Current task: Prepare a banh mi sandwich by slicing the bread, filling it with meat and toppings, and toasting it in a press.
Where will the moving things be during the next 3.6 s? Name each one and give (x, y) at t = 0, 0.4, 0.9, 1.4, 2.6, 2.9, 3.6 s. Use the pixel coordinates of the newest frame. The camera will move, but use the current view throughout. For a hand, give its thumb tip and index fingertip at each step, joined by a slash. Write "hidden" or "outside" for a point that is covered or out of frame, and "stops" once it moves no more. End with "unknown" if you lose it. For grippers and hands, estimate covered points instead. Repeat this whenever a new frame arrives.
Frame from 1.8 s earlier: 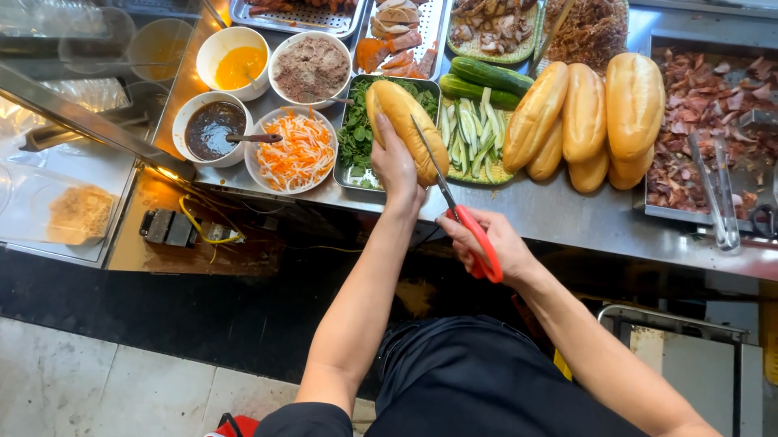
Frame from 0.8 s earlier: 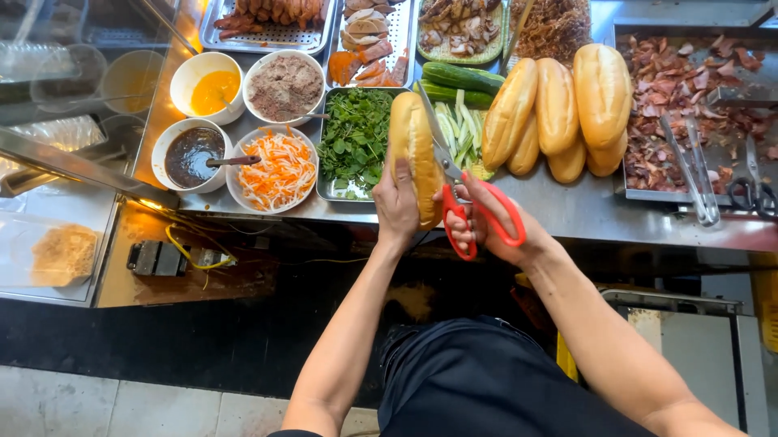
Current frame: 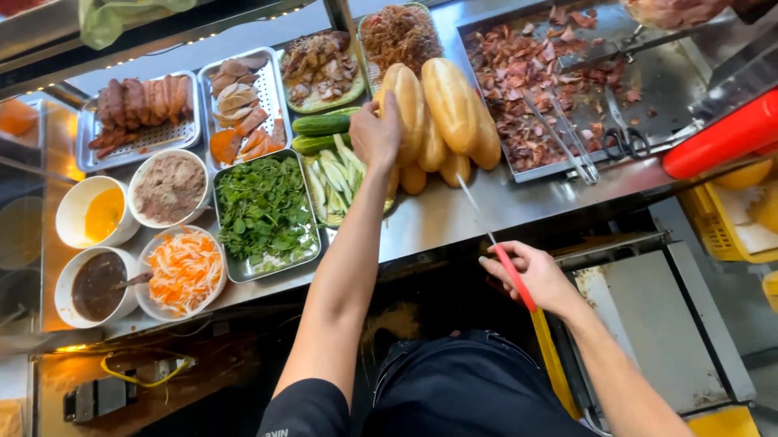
golden bread roll: (402, 107) (455, 97) (455, 97) hidden hidden hidden hidden
red-handled scissors: (496, 246) (516, 223) (510, 213) hidden hidden hidden hidden
left hand: (386, 93)/(377, 103) (381, 192)/(385, 186) (343, 275)/(361, 270) outside outside outside outside
right hand: (486, 265)/(492, 255) (516, 249)/(522, 220) (446, 254)/(443, 236) outside outside outside outside

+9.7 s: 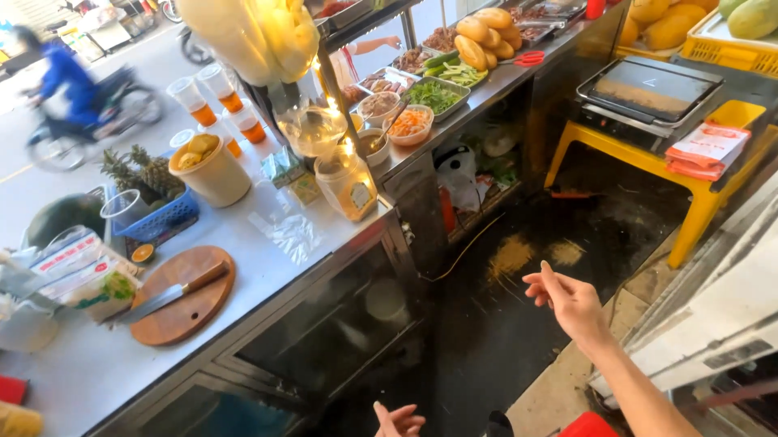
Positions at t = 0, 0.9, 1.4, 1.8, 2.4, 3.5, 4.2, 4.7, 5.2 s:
golden bread roll: (474, 29) (474, 29) (474, 29) (474, 29) (474, 29) (514, 36) (522, 41) (505, 60) (505, 60)
left hand: (377, 403)/(406, 399) (524, 172)/(533, 175) (539, 99)/(536, 106) (507, 88)/(489, 94) (498, 51)/(478, 55) (500, 58)/(481, 58) (522, 57)/(508, 49) (478, 6)/(461, 5) outside
right hand: (541, 271)/(523, 285) (596, 197)/(593, 197) (629, 159)/(621, 160) (576, 114)/(566, 117) (560, 74)/(554, 76) (550, 76)/(542, 78) (559, 64)/(549, 51) (557, 65)/(547, 60) (569, 78)/(559, 80)

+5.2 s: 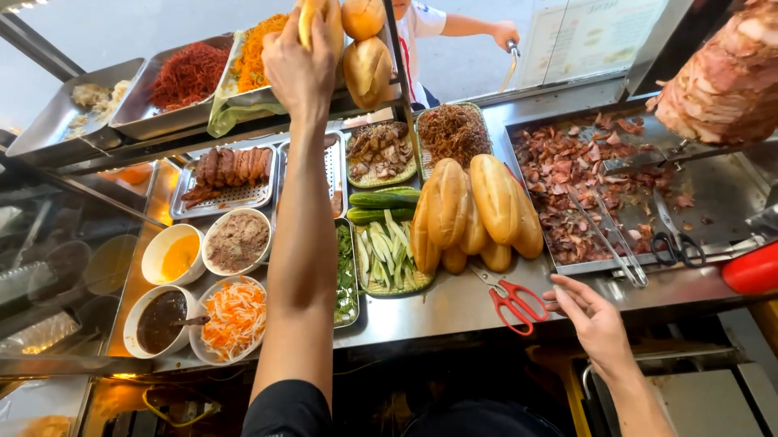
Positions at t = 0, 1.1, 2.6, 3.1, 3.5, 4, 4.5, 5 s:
split sandwich roll: (319, 24) (514, 262) (338, 254) (345, 249) (351, 248) (363, 245) (393, 241) (501, 260)
metal tongs: (608, 237) (608, 237) (417, 240) (392, 242) (420, 240) (404, 258) (568, 277) (600, 307)
cucumber strip: hidden hidden hidden (385, 217) (373, 240) (385, 238) (403, 239) (504, 253)
left hand: (316, 19)/(299, 6) (485, 300)/(502, 267) (383, 283)/(344, 252) (389, 279)/(352, 245) (393, 280)/(353, 247) (405, 278)/(364, 242) (421, 291)/(371, 241) (504, 316)/(460, 246)
right hand: (560, 297)/(552, 281) (532, 284)/(563, 228) (446, 263)/(452, 245) (424, 268)/(431, 250) (444, 262)/(454, 245) (442, 291)/(445, 265) (578, 322)/(599, 301) (602, 340)/(616, 321)

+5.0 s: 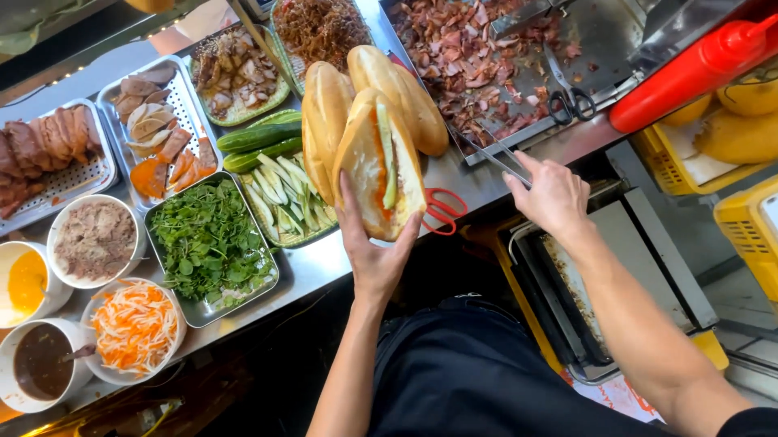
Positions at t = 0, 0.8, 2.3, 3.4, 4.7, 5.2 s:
split sandwich roll: (379, 165) (453, 118) (446, 100) (412, 124) (429, 151) (413, 156)
metal tongs: (498, 155) (504, 143) (555, 153) (538, 112) (517, 98) (475, 113)
cucumber strip: (388, 155) (461, 136) hidden hidden hidden hidden
portion of sliced meat: hidden (454, 87) (448, 84) (408, 106) (425, 131) (408, 135)
portion of sliced meat: hidden hidden (456, 120) (423, 147) (440, 167) (425, 174)
left hand: (423, 217)/(340, 175) (490, 165)/(417, 116) (467, 165)/(411, 85) (405, 177)/(378, 122) (430, 198)/(395, 148) (418, 205)/(373, 159)
right hand: (514, 183)/(516, 159) (518, 181)/(529, 143) (597, 198)/(588, 152) (558, 144)/(556, 111) (525, 125)/(529, 102) (486, 138)/(481, 118)

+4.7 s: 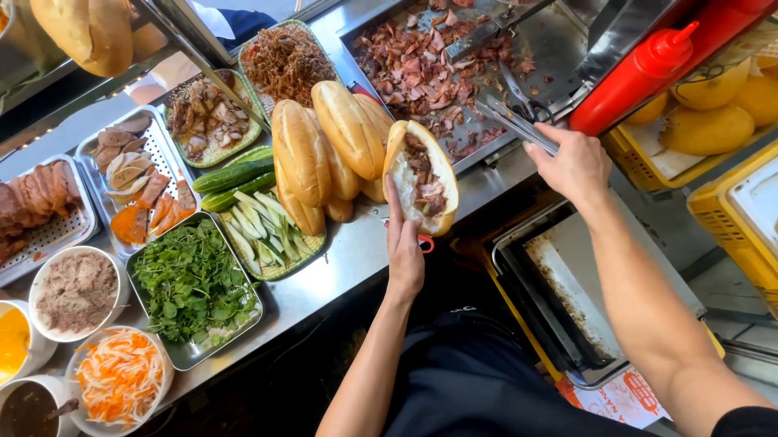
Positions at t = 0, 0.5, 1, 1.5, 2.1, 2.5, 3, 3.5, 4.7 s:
split sandwich roll: (421, 177) (403, 183) (382, 158) (221, 270) (109, 427) (101, 414) (110, 408) (141, 382) (96, 381)
metal tongs: (518, 124) (470, 137) (447, 202) (239, 355) outside (179, 322) outside stops
dark wooden ladle: (61, 410) (61, 410) (61, 410) (61, 410) (61, 410) (61, 410) (115, 313) (78, 306) outside
portion of sliced meat: (417, 158) (399, 162) (371, 139) (200, 259) (85, 420) (80, 403) (90, 398) (123, 372) (74, 370)
portion of sliced meat: (430, 194) (414, 200) (397, 178) (241, 277) (129, 427) (120, 418) (128, 412) (157, 388) (113, 389)
left hand: (419, 224)/(387, 173) (404, 231)/(364, 184) (392, 213)/(355, 166) (261, 319)/(203, 292) outside outside/(84, 433) (142, 435)/(91, 425) (164, 418)/(130, 392) outside/(95, 380)
right hand: (529, 151)/(537, 126) (488, 162)/(486, 140) (502, 229)/(495, 195) (362, 323)/(340, 286) (237, 316)/(219, 289) (318, 245)/(316, 223) (150, 279)/(154, 264) (154, 228)/(163, 218) (183, 307)/(170, 292)

